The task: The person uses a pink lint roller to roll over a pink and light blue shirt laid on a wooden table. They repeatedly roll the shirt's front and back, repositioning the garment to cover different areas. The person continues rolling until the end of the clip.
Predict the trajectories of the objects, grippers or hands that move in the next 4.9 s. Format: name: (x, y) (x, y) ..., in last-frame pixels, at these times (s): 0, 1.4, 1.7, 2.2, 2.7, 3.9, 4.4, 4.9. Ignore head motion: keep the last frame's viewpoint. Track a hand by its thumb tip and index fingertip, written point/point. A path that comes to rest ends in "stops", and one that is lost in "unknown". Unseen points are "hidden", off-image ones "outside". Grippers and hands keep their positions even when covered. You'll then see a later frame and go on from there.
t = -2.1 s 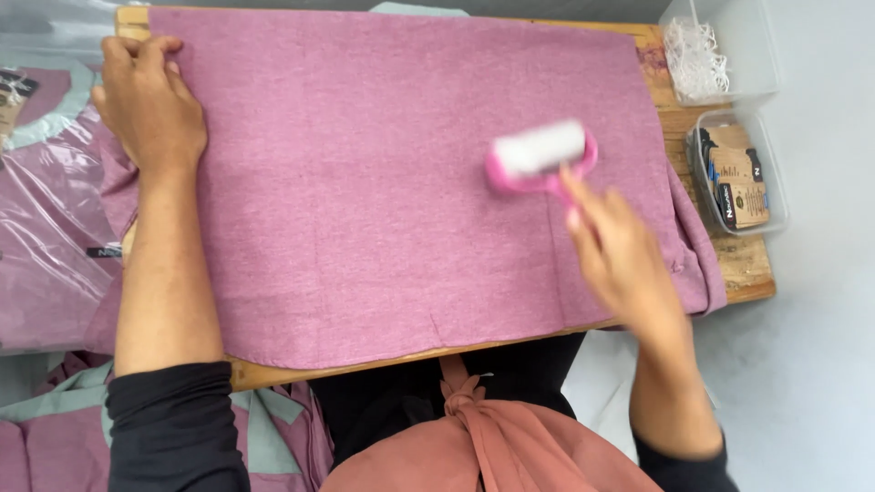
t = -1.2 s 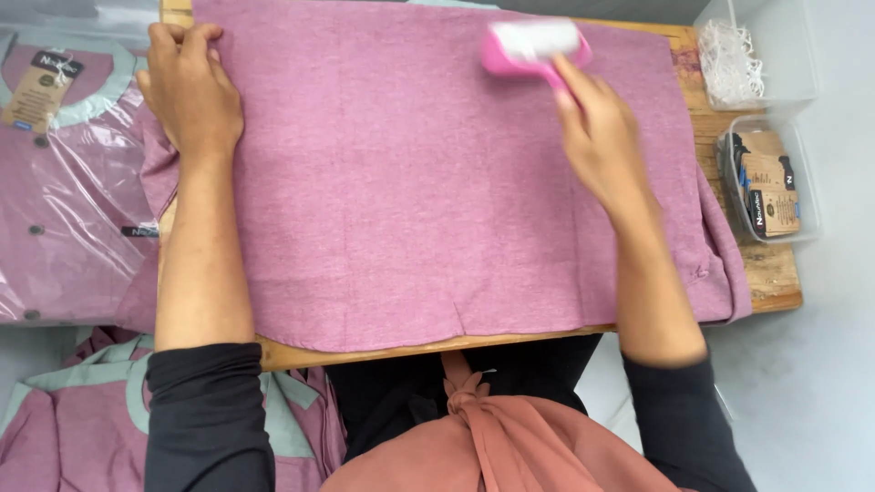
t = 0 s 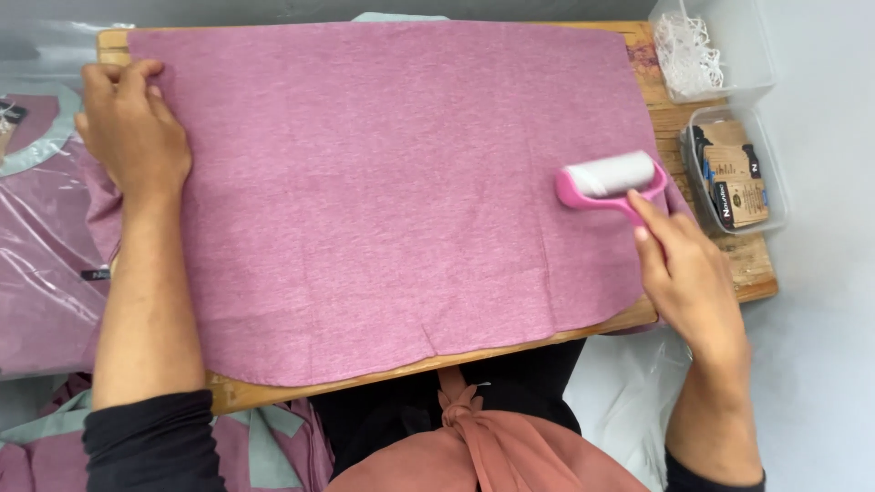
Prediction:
pink lint roller: (611, 184) (232, 53) (219, 43) (334, 59) (316, 175) (424, 291) (188, 286) (483, 315)
pink and light blue shirt: (407, 194) (417, 196) (424, 193) (427, 189) (422, 185) (429, 189) (417, 194) (417, 194)
left hand: (149, 90)/(160, 68) (106, 93)/(98, 59) (133, 97)/(110, 61) (138, 98)/(115, 62) (112, 123)/(102, 70) (116, 98)/(126, 109) (131, 324)/(109, 309) (183, 315)/(156, 334)
right hand: (642, 233)/(632, 192) (264, 83)/(247, 56) (269, 77)/(242, 43) (377, 94)/(351, 62) (371, 213)/(335, 170) (510, 318)/(454, 297) (264, 302)/(220, 294) (572, 334)/(517, 321)

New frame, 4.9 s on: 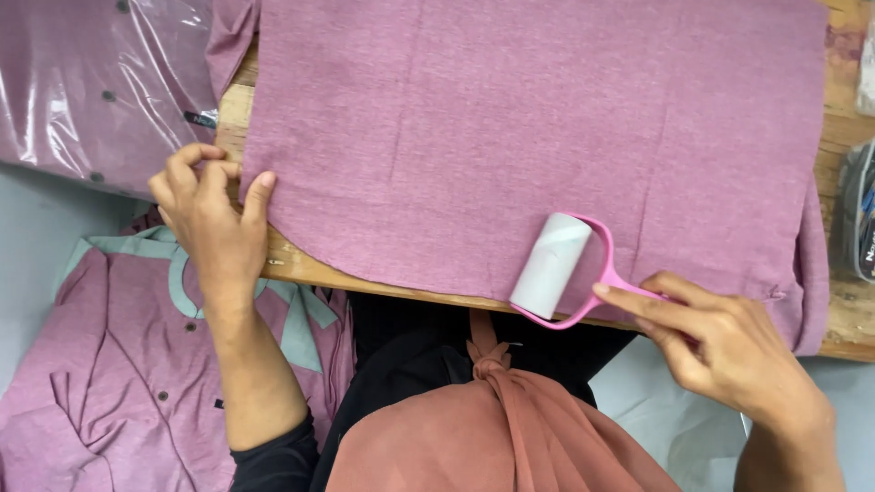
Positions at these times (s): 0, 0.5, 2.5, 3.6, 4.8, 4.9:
pink lint roller: (562, 271) (358, 192) (763, 206) (744, 245) (640, 205) (600, 156)
left hand: (273, 174)/(245, 184) (265, 169)/(239, 174) outside outside outside outside
right hand: (654, 319)/(599, 287) (419, 219)/(375, 200) (776, 279)/(789, 226) (752, 333)/(768, 272) (666, 283)/(666, 226) (621, 231)/(623, 173)

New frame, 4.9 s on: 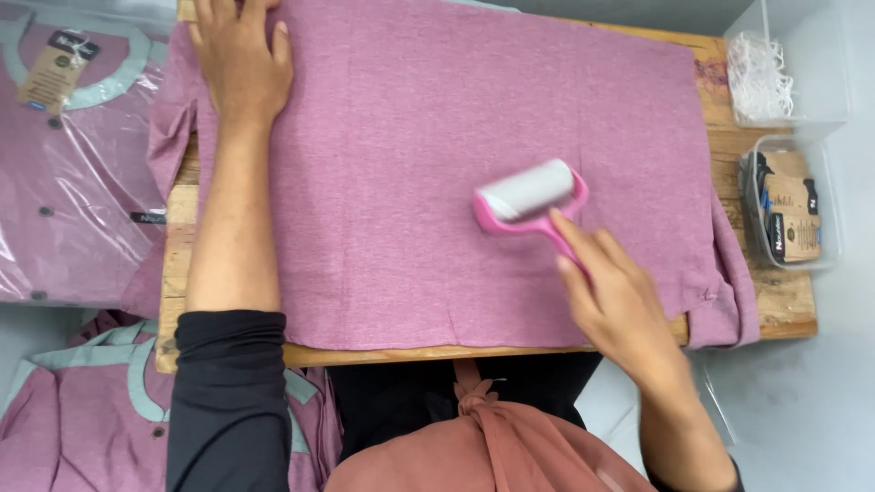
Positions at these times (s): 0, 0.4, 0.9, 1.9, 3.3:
pink lint roller: (530, 198) outside (539, 174) (637, 157) (552, 172)
right hand: (562, 262)/(554, 210) (468, 33)/outside (582, 241)/(568, 193) (683, 200)/(672, 172) (600, 205)/(580, 179)

